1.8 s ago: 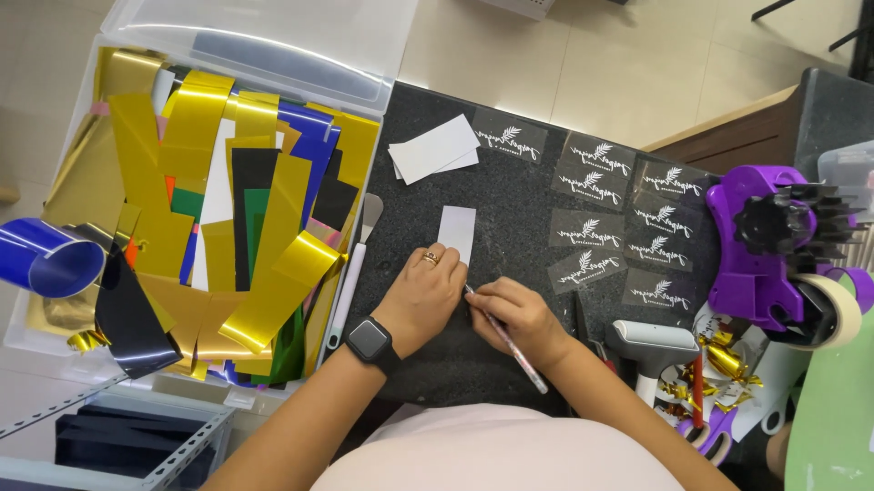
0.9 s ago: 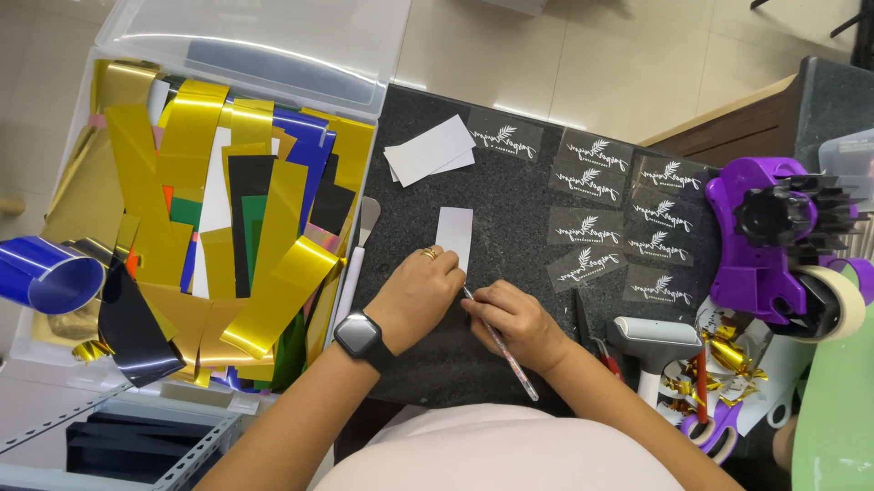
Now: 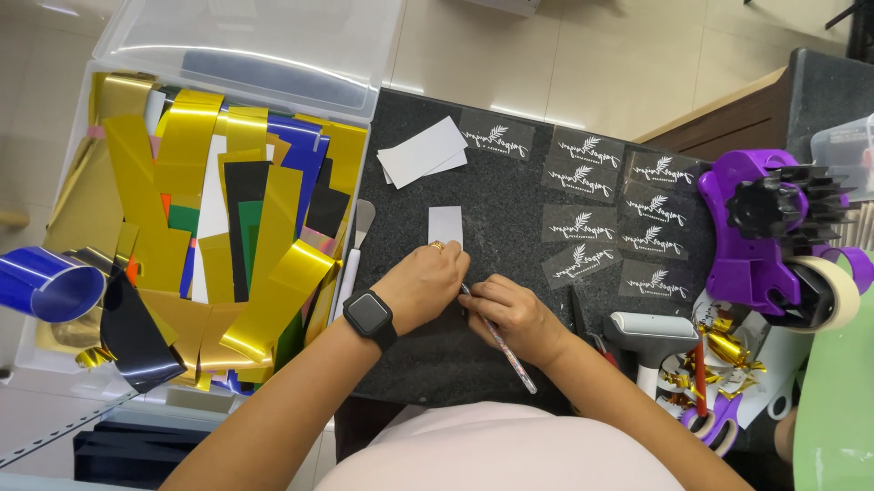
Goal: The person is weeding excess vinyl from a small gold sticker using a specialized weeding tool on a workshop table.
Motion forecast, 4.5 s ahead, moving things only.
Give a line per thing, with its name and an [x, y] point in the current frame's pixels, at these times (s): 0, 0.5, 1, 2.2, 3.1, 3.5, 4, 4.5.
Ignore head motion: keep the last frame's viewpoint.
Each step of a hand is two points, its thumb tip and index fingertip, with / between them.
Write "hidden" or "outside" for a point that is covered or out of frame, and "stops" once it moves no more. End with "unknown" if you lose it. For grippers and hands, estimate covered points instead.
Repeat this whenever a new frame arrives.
pink patterned weeding pen: [498, 338] [501, 329] [493, 288] [473, 282] [478, 266] [481, 259] [488, 255] [494, 250]
left hand: [454, 278]/[449, 274] [454, 264]/[445, 259] [452, 271]/[446, 265] [460, 331]/[446, 292] [467, 336]/[448, 293] stops
right hand: [468, 306]/[464, 305] [469, 298]/[462, 300] [457, 272]/[460, 273] [446, 270]/[448, 266] [448, 259]/[452, 253] [450, 253]/[457, 247] [463, 246]/[463, 243] [460, 244]/[462, 238]

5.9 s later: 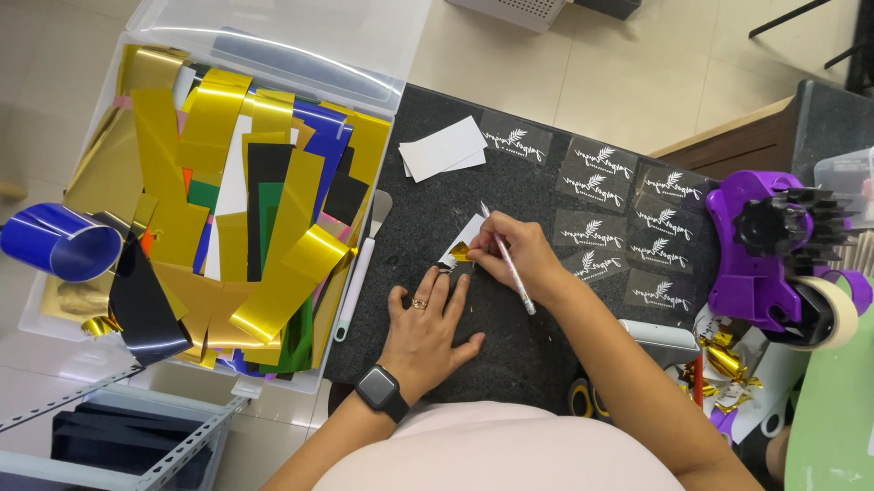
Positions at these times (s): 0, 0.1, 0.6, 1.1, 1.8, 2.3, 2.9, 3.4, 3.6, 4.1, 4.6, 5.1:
pink patterned weeding pen: [507, 258] [509, 257] [533, 311] [512, 336] [524, 313] [500, 305] [505, 287] [509, 276] [509, 274] [510, 273] [504, 308] [506, 305]
small white-backed gold vinyl sticker: [462, 247] [462, 248] [455, 279] [457, 278] [455, 279] [453, 273] stops
left hand: [483, 335]/[467, 279] [483, 336]/[466, 280] [444, 303]/[438, 301] [437, 301]/[448, 292] [440, 296]/[446, 292] [446, 289]/[447, 282] [447, 295]/[448, 293] [446, 295]/[446, 293] [444, 296]/[449, 291] [447, 303]/[456, 290] [449, 315]/[458, 295] [456, 317]/[459, 292]
right hand: [469, 254]/[484, 247] [471, 257]/[486, 246] [494, 283]/[483, 271] [468, 310]/[466, 308] [475, 300]/[470, 299] [460, 291]/[459, 289] [461, 285]/[466, 277] [466, 271]/[469, 265] [469, 267]/[471, 262] [474, 261]/[473, 258] [465, 283]/[472, 286] [474, 274]/[478, 281]

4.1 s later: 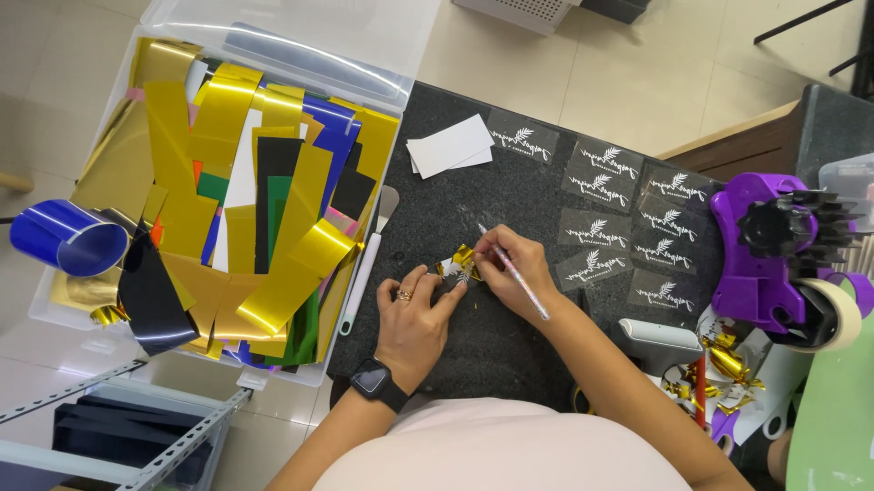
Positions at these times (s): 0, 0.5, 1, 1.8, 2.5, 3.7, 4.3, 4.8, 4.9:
pink patterned weeding pen: [513, 271] [507, 305] [510, 303] [503, 288] [508, 283] [513, 295] [515, 292] stops
left hand: [451, 299]/[460, 286] [453, 312]/[462, 292] [460, 313]/[464, 288] [461, 315]/[465, 288] [460, 317]/[462, 291] [482, 339]/[472, 288] stops
right hand: [478, 258]/[478, 256] [469, 280]/[476, 282] [478, 271]/[483, 278] [465, 274]/[476, 265] [474, 268]/[481, 263] [484, 269]/[491, 269] [487, 267]/[493, 269] stops

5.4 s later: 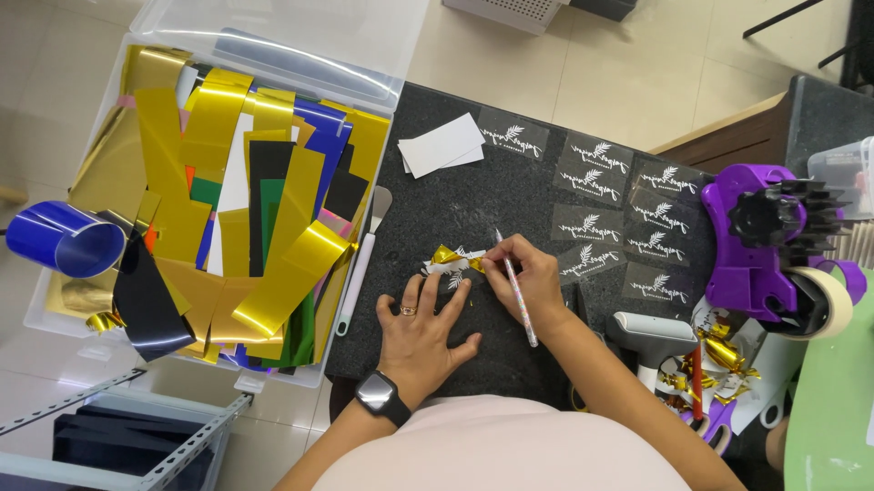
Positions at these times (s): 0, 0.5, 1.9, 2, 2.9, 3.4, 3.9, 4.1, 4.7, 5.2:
pink patterned weeding pen: [515, 286] [514, 302] [527, 301] [526, 301] [518, 258] [516, 251] [543, 294] [518, 318] [513, 313] [512, 312]
left hand: [479, 336]/[467, 285] [466, 293]/[463, 286] [461, 285]/[456, 280] [461, 285]/[456, 280] [456, 276]/[453, 275] [457, 270]/[453, 270] [456, 264]/[456, 262] stops
right hand: [484, 261]/[494, 262] [476, 282]/[485, 278] [479, 281]/[479, 279] [478, 281]/[478, 279] [471, 263]/[479, 270] [473, 264]/[478, 267] [505, 265]/[499, 262] [478, 287]/[476, 287] [472, 282]/[474, 284] [472, 281]/[474, 283]

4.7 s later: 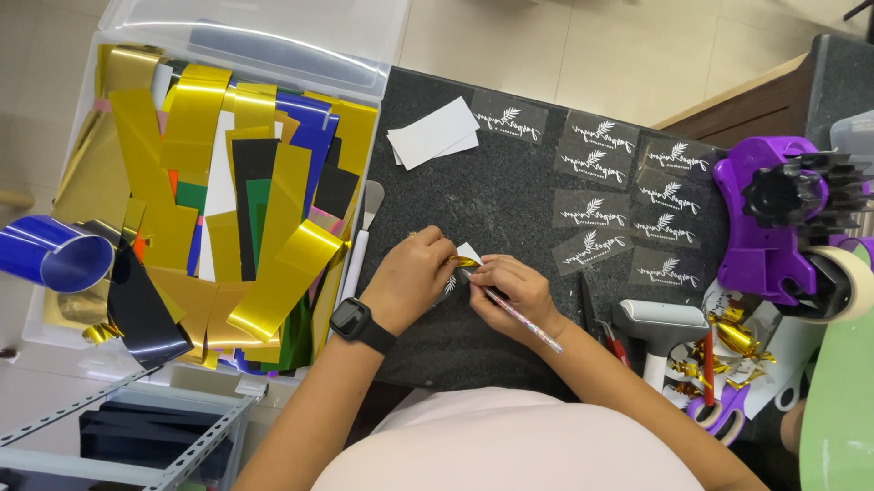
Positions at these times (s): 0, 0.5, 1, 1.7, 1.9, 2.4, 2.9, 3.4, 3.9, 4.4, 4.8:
pink patterned weeding pen: [512, 311] [511, 310] [509, 313] [530, 302] [521, 304] [515, 306] [516, 307] [514, 309] [512, 315] [513, 294] [513, 275]
left hand: [453, 259]/[452, 257] [452, 260]/[453, 257] [455, 258]/[453, 256] [455, 256]/[454, 253] [454, 257]/[454, 252] [455, 257]/[457, 252] [444, 258]/[458, 268] [440, 272]/[454, 273] [445, 278]/[454, 272] [446, 284]/[452, 277] [447, 282]/[455, 269]
right hand: [469, 280]/[470, 282] [468, 279]/[470, 281] [469, 281]/[469, 283] [485, 278]/[481, 277] [476, 281]/[474, 279] [473, 280]/[472, 278] [471, 281]/[472, 280] [472, 282]/[471, 282] [475, 288]/[471, 289] [475, 270]/[470, 270] [475, 263]/[474, 257]

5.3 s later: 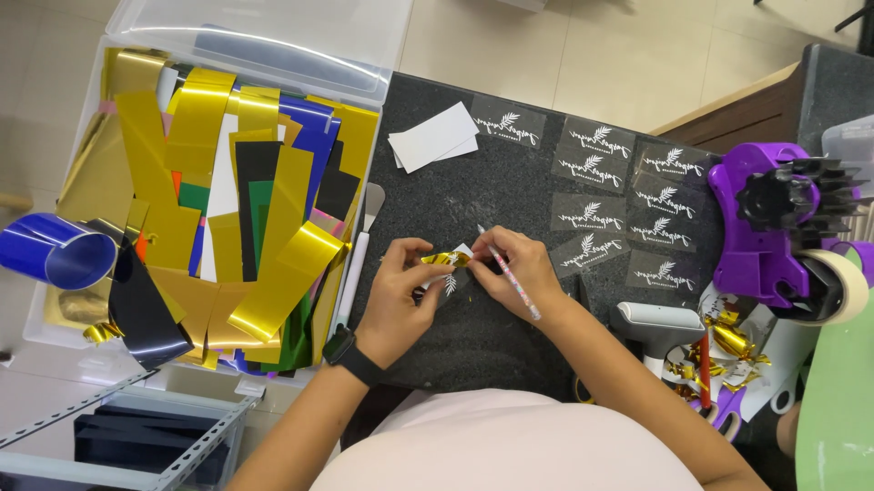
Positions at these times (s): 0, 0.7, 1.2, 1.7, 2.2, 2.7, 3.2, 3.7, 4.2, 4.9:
pink patterned weeding pen: [508, 273] [511, 280] [497, 287] [496, 286] [495, 282] [491, 282] [487, 286] [487, 289] [487, 291] [491, 285]
left hand: [440, 280]/[451, 268] [430, 284]/[433, 274] [448, 298]/[449, 281] [445, 297]/[450, 283] [452, 291]/[458, 276] [454, 298]/[458, 278] [458, 311]/[459, 287] [448, 314]/[454, 283] [449, 315]/[448, 290] [452, 282]/[462, 268]

